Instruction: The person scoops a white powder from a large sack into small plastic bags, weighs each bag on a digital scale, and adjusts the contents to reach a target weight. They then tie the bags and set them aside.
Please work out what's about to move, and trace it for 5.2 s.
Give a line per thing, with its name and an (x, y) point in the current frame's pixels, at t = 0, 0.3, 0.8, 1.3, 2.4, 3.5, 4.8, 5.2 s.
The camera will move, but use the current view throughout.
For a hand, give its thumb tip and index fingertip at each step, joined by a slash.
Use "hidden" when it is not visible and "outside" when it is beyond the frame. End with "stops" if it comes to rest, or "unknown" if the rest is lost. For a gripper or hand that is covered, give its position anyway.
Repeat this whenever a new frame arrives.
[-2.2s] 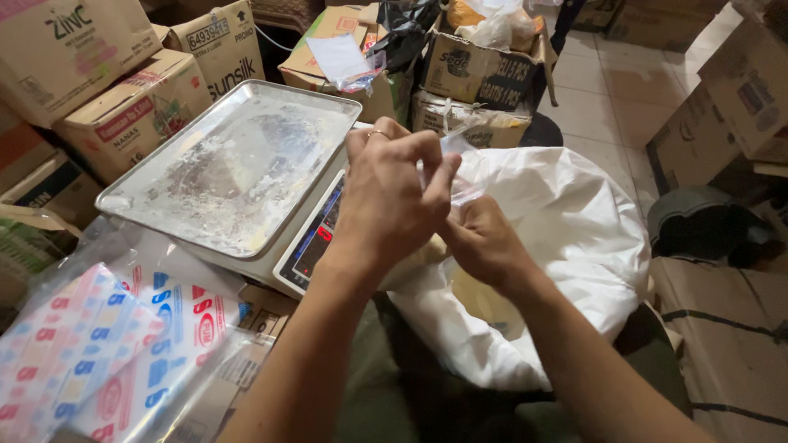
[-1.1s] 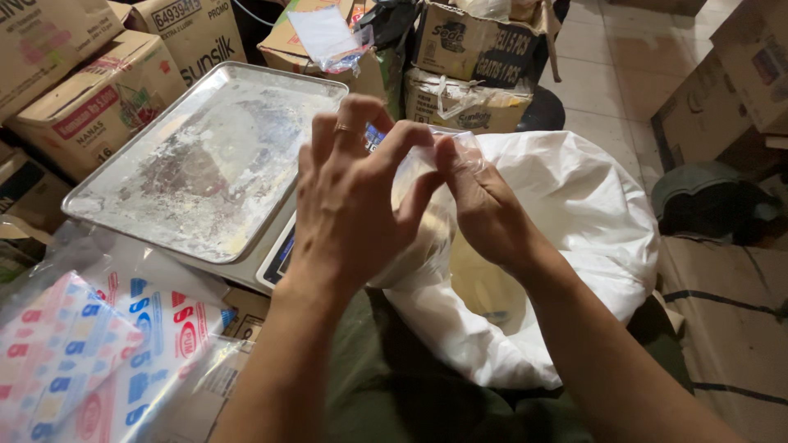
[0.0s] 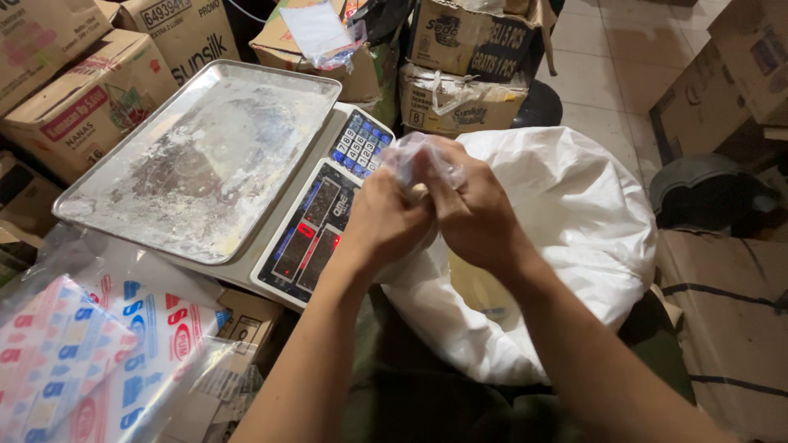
filled plastic bag of powder: (412, 228) (404, 247) (407, 269) (406, 285) (399, 260) (545, 261) (408, 233) (411, 279)
left hand: (430, 187)/(419, 195) (429, 179)/(423, 196) (426, 206)/(415, 209) (421, 221)/(422, 208) (407, 183)/(416, 196) (488, 141)/(494, 146) (404, 195)/(405, 196) (408, 217)/(414, 208)
right hand: (419, 154)/(397, 158) (436, 157)/(420, 185) (416, 197)/(407, 233) (414, 228)/(410, 270) (431, 202)/(399, 169) (510, 188)/(469, 191) (418, 220)/(410, 209) (432, 214)/(426, 236)

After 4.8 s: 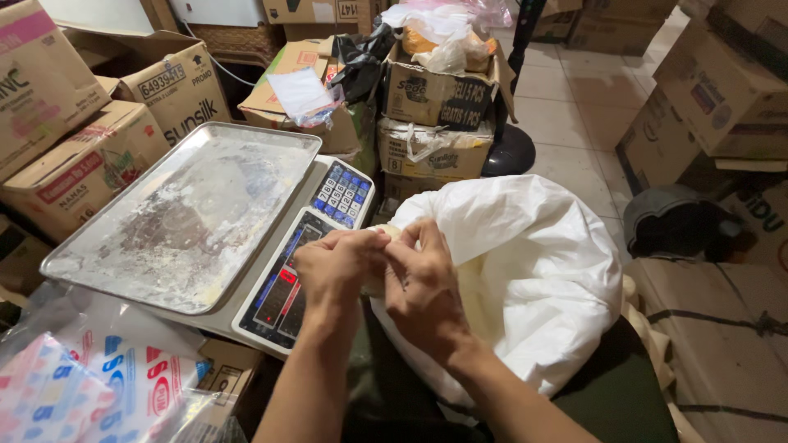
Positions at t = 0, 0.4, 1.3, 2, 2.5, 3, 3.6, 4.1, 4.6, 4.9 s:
filled plastic bag of powder: (379, 271) (383, 314) (395, 329) (413, 326) (395, 345) (393, 340) (393, 332) (392, 335) (404, 336) (394, 333)
left hand: (375, 236)/(377, 237) (378, 256)/(383, 247) (397, 254)/(396, 250) (398, 286)/(390, 273) (388, 270)/(390, 265) (377, 264)/(348, 242) (387, 269)/(383, 259) (381, 266)/(381, 264) (394, 266)/(391, 267) (380, 271)/(384, 240)
right hand: (385, 258)/(379, 248) (398, 252)/(396, 273) (397, 237)/(394, 257) (389, 281)/(406, 252) (394, 271)/(395, 268) (399, 268)/(395, 264) (408, 270)/(396, 263) (398, 285)/(393, 267) (393, 284)/(403, 277) (395, 263)/(402, 274)

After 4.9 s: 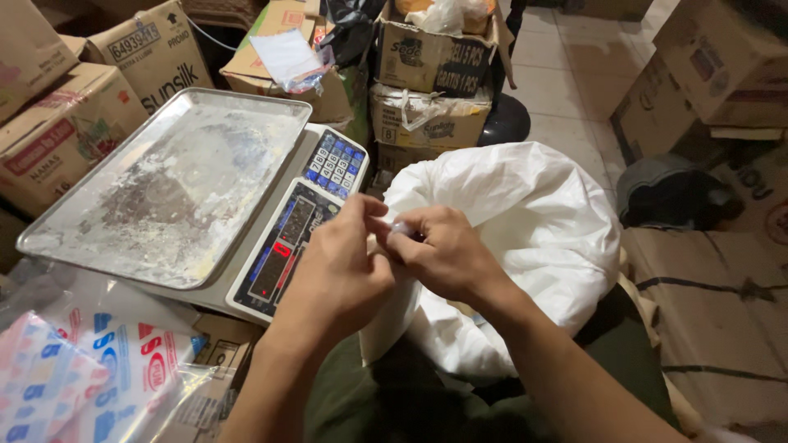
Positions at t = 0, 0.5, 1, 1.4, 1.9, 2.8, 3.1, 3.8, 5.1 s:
filled plastic bag of powder: (392, 308) (387, 308) (386, 305) (398, 308) (400, 300) (567, 300) (630, 290) (660, 262) hidden
left hand: (377, 244)/(380, 211) (373, 250)/(382, 239) (372, 262)/(390, 252) (389, 257)/(402, 241) (373, 227)/(391, 220) (569, 201)/(582, 203) (641, 230)/(617, 214) (686, 299)/(665, 260) (623, 278)/(615, 251)
right hand: (391, 236)/(398, 247) (386, 222)/(389, 247) (391, 220)/(399, 265) (397, 222)/(404, 267) (423, 189)/(420, 223) (597, 323)/(561, 288) (637, 309)/(613, 283) (667, 254)/(628, 261) (655, 252)/(625, 250)

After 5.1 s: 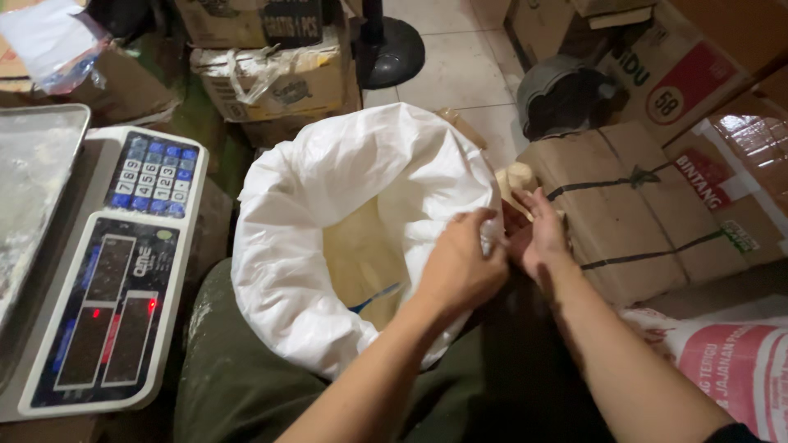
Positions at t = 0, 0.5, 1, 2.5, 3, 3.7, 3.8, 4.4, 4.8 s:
large white sack: (367, 240) (367, 249) (384, 241) (390, 233) (373, 217) (366, 231) (363, 219) (348, 181) (356, 192)
left hand: (498, 243)/(490, 211) (374, 245)/(359, 210) (344, 257)/(238, 231) (299, 277)/(296, 274) (242, 256)/(244, 238) (238, 262)/(229, 245) (235, 261)/(207, 246) (168, 214)/(143, 194) (215, 225)/(171, 206)
right hand: (540, 188)/(514, 190) (484, 192)/(525, 168) (370, 245)/(376, 212) (427, 236)/(424, 217) (406, 218)/(404, 202) (372, 146)/(385, 157) (375, 104)/(399, 114) (392, 28)/(402, 35) (367, 102)/(379, 107)

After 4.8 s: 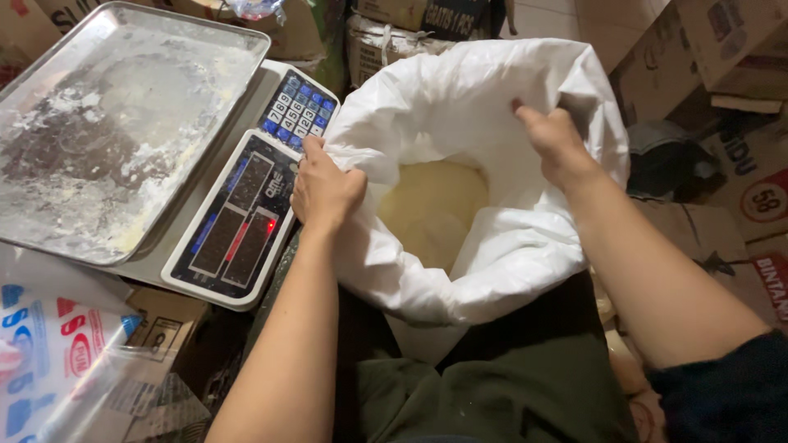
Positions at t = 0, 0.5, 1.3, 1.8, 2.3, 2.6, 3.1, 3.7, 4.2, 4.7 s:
large white sack: (474, 187) (472, 195) (454, 219) (470, 222) stops
empty clear plastic bag: hidden hidden hidden hidden hidden hidden (8, 424) outside outside outside
left hand: (352, 171)/(319, 141) (483, 211)/(487, 159) (389, 242)/(397, 225) (431, 246)/(417, 247) (177, 292)/(176, 294) (131, 357)/(116, 341) outside outside outside outside
right hand: (518, 108)/(519, 117) (452, 257)/(461, 224) (484, 315)/(478, 307) (459, 251)/(462, 253) (404, 228)/(406, 231) (226, 330)/(238, 330) (33, 420)/(65, 406) outside outside outside/(31, 396)

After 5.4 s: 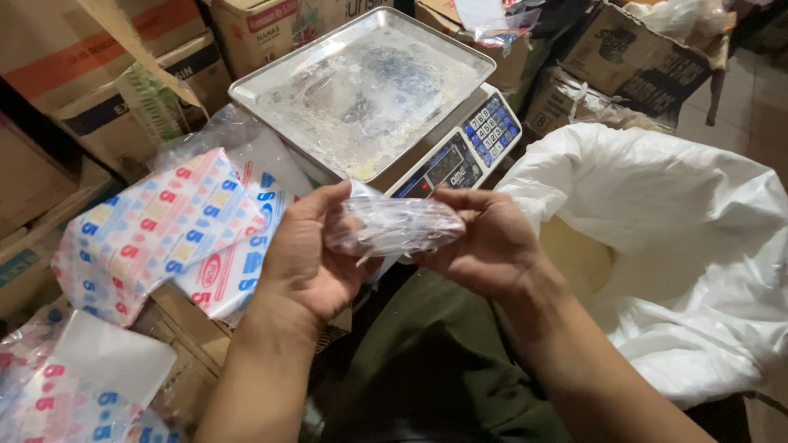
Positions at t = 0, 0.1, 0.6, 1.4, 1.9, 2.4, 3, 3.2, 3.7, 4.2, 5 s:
large white sack: (646, 261) (646, 261) (646, 261) (646, 261) (646, 261) (645, 260) (663, 235) (676, 227) (676, 209) stops
empty clear plastic bag: (396, 224) (407, 218) (485, 159) (504, 158) (514, 163) (520, 157) (526, 159) (526, 159) (525, 164) (516, 162) (512, 162)
translucent plastic scoop: hidden hidden hidden hidden hidden hidden hidden hidden hidden (544, 279) (550, 263)
left hand: (345, 178)/(355, 194) (392, 205)/(382, 200) (490, 197)/(504, 191) (540, 198)/(551, 176) (550, 200)/(563, 179) (549, 188)/(563, 166) (550, 192)/(568, 162) (549, 192)/(569, 162) (547, 193)/(565, 165) (537, 190)/(554, 162) (531, 189)/(548, 160)
right hand: (446, 194)/(420, 205) (465, 183)/(449, 181) (505, 212)/(507, 169) (549, 284)/(572, 263) (558, 288)/(553, 272) (586, 240)/(661, 241) (572, 254)/(618, 223) (584, 262)/(611, 219) (537, 284)/(550, 244) (516, 274)/(520, 247) (566, 258)/(557, 249)

